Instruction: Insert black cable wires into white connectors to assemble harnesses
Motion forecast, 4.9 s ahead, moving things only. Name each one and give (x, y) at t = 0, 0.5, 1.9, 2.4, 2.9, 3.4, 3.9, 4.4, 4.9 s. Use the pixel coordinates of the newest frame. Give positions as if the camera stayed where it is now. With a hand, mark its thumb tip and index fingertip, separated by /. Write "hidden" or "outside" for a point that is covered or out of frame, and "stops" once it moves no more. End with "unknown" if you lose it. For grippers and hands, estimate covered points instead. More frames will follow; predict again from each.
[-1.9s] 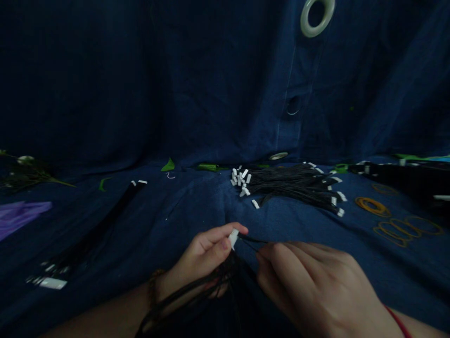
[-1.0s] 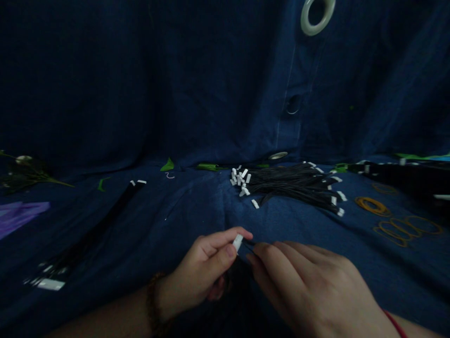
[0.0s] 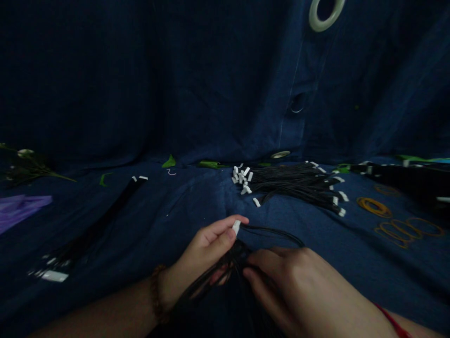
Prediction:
black wire harness with white connector: (237, 244) (238, 245) (231, 243) (233, 249) (234, 250) (235, 250) (240, 253) (231, 243) (231, 240)
left hand: (236, 227)/(246, 222) (238, 229)/(248, 224) (231, 222)/(239, 216) (231, 233)/(242, 227) (233, 235)/(245, 228) (232, 234)/(243, 226) (240, 240)/(251, 235) (228, 223)/(240, 219) (229, 220)/(238, 215)
right hand: (257, 272)/(256, 285) (262, 254)/(255, 260) unknown

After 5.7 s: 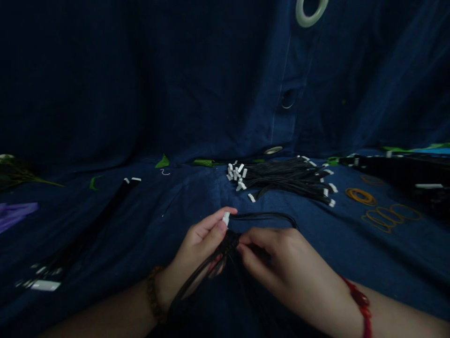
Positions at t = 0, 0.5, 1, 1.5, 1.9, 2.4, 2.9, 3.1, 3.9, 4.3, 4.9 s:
black wire harness with white connector: (229, 238) (223, 232) (226, 239) (227, 243) (230, 245) (235, 246) (232, 240) (229, 238) (229, 239) (229, 244) (230, 245)
left hand: (228, 219)/(234, 212) (222, 215)/(229, 208) (225, 223)/(234, 214) (224, 228)/(238, 221) (229, 232)/(240, 224) (235, 231)/(245, 225) (231, 225)/(238, 216) (228, 221)/(235, 213) (228, 222)/(235, 215) (227, 227)/(237, 219) (227, 231)/(238, 223)
right hand: (246, 247)/(239, 260) (294, 205)/(281, 212) (302, 193)/(306, 210) (262, 247)/(265, 265) (267, 246)/(271, 266) (261, 244)/(259, 258) (254, 270)/(250, 282) (254, 254)/(253, 272) (409, 121)/(364, 118) (258, 252)/(261, 276) (261, 247)/(265, 271)

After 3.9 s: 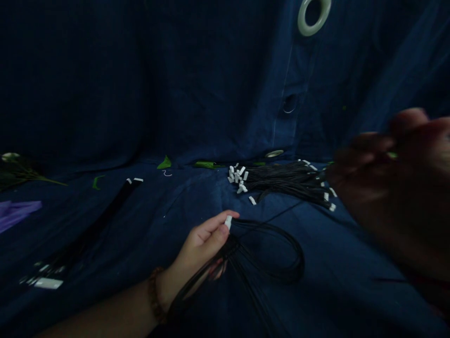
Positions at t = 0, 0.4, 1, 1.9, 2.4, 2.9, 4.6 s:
black wire harness with white connector: (231, 240) (230, 245) (232, 247) (235, 249) (234, 250) (239, 254) (232, 243)
left hand: (230, 224)/(236, 217) (229, 229)/(238, 221) (229, 233)/(239, 225) (235, 235)/(243, 228) (233, 235)/(242, 229) (239, 240)/(248, 234) (228, 226)/(240, 223)
right hand: (406, 130)/(363, 127) (260, 254)/(262, 277) (262, 249)/(266, 273) (264, 256)/(268, 278) (261, 254)/(265, 274) (259, 251)/(258, 266) (255, 234)/(258, 215)

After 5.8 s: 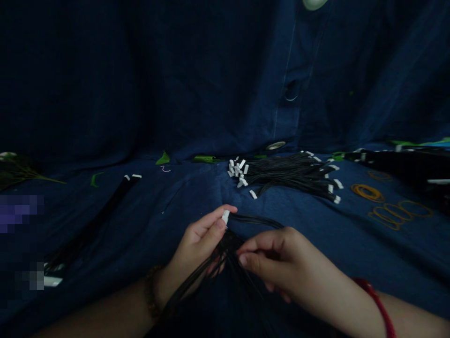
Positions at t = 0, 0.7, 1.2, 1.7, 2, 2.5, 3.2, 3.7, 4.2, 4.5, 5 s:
black wire harness with white connector: (228, 236) (227, 233) (229, 237) (227, 241) (228, 243) (228, 243) (235, 246) (239, 246) (232, 239) stops
left hand: (226, 218)/(235, 211) (226, 217)/(234, 210) (228, 221)/(236, 213) (222, 224)/(235, 217) (223, 225)/(237, 219) (224, 226)/(239, 219) (235, 232)/(246, 227) (239, 231)/(249, 228) (232, 222)/(239, 213) (231, 220)/(231, 211) (232, 225)/(232, 216)
right hand: (240, 258)/(236, 268) (261, 253)/(251, 251) (363, 133)/(354, 146) (263, 255)/(262, 268) (263, 254)/(260, 267) (262, 250)/(261, 266) (261, 245)/(258, 259) (263, 245)/(264, 259) unknown

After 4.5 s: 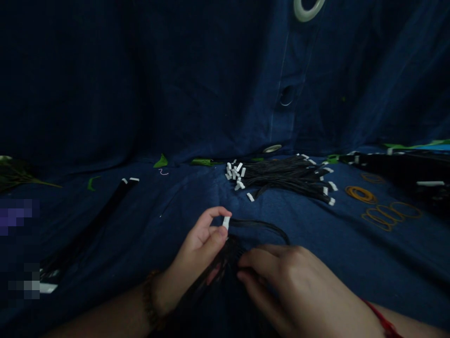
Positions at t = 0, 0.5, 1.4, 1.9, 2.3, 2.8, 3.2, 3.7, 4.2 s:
black wire harness with white connector: (229, 241) (230, 244) (229, 247) (229, 250) (231, 252) (235, 254) (226, 239) stops
left hand: (228, 223)/(228, 214) (229, 228)/(229, 219) (227, 233)/(228, 222) (225, 237)/(228, 227) (228, 241)/(227, 231) (233, 239)/(234, 231) (226, 222)/(224, 213) (221, 227)/(223, 216) (218, 222)/(224, 213)
right hand: (251, 273)/(244, 284) (264, 262)/(246, 262) (263, 245)/(268, 260) (265, 256)/(271, 270) (265, 260)/(270, 272) (260, 253)/(258, 266) unknown

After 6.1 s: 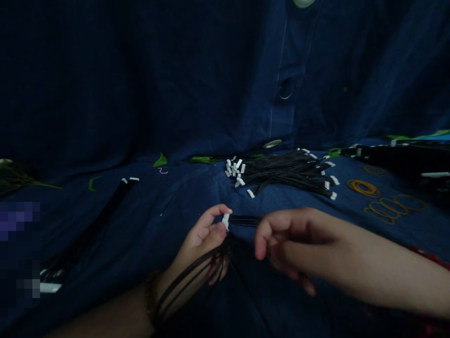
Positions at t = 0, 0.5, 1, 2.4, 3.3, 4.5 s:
black wire harness with white connector: (228, 239) (220, 240) (225, 247) (229, 249) (234, 250) (226, 235)
left hand: (222, 223)/(228, 213) (220, 219)/(226, 212) (224, 229)/(228, 220) (226, 234)/(236, 227) (231, 235)/(240, 228) (220, 218)/(227, 211)
right hand: (275, 253)/(260, 262) (342, 194)/(332, 202) (355, 172)/(305, 188) (268, 257)/(275, 281) (264, 262)/(259, 277) (266, 274)/(251, 288)

